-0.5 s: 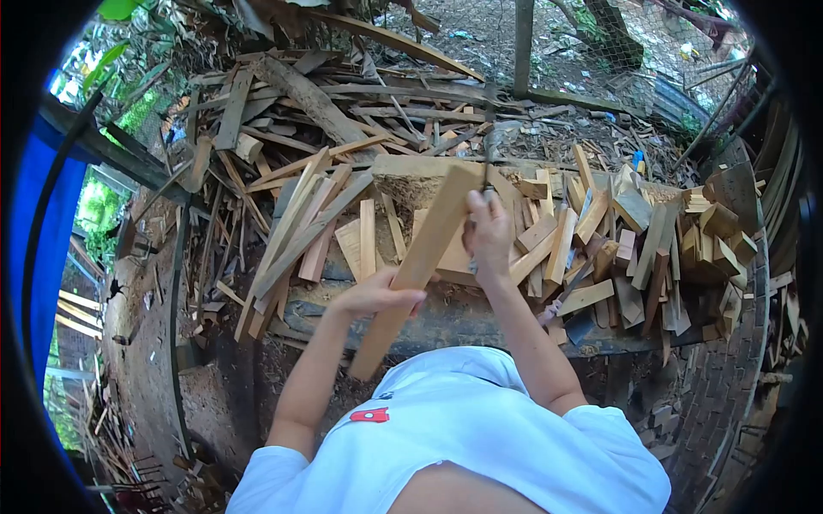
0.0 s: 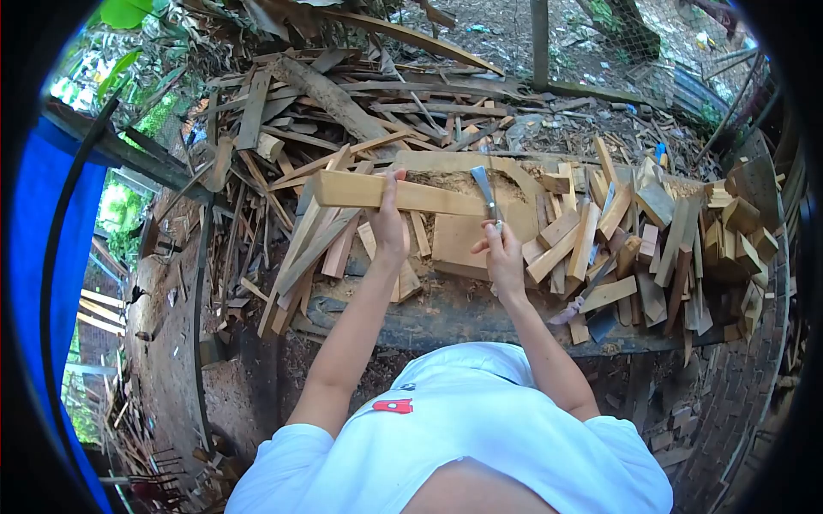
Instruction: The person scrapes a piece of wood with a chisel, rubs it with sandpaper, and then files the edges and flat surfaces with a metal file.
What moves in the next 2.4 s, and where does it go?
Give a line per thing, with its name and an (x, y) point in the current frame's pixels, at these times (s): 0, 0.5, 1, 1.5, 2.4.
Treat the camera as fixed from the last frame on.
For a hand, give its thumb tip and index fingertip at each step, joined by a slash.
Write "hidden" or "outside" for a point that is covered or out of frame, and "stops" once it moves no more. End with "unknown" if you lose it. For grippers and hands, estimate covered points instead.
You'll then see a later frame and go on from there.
light wooden plank: (404, 197) (399, 217) (403, 222) (412, 221) (411, 225)
metal file: (494, 193) (407, 201) (378, 202) (330, 202) (393, 220)
left hand: (391, 179)/(391, 175) (310, 218)/(342, 193) (318, 228)/(351, 214) (328, 227)/(355, 210) (326, 234)/(355, 217)
right hand: (490, 224)/(481, 228) (437, 249)/(433, 223) (413, 253)/(401, 219) (396, 273)/(374, 228) (430, 279)/(411, 234)

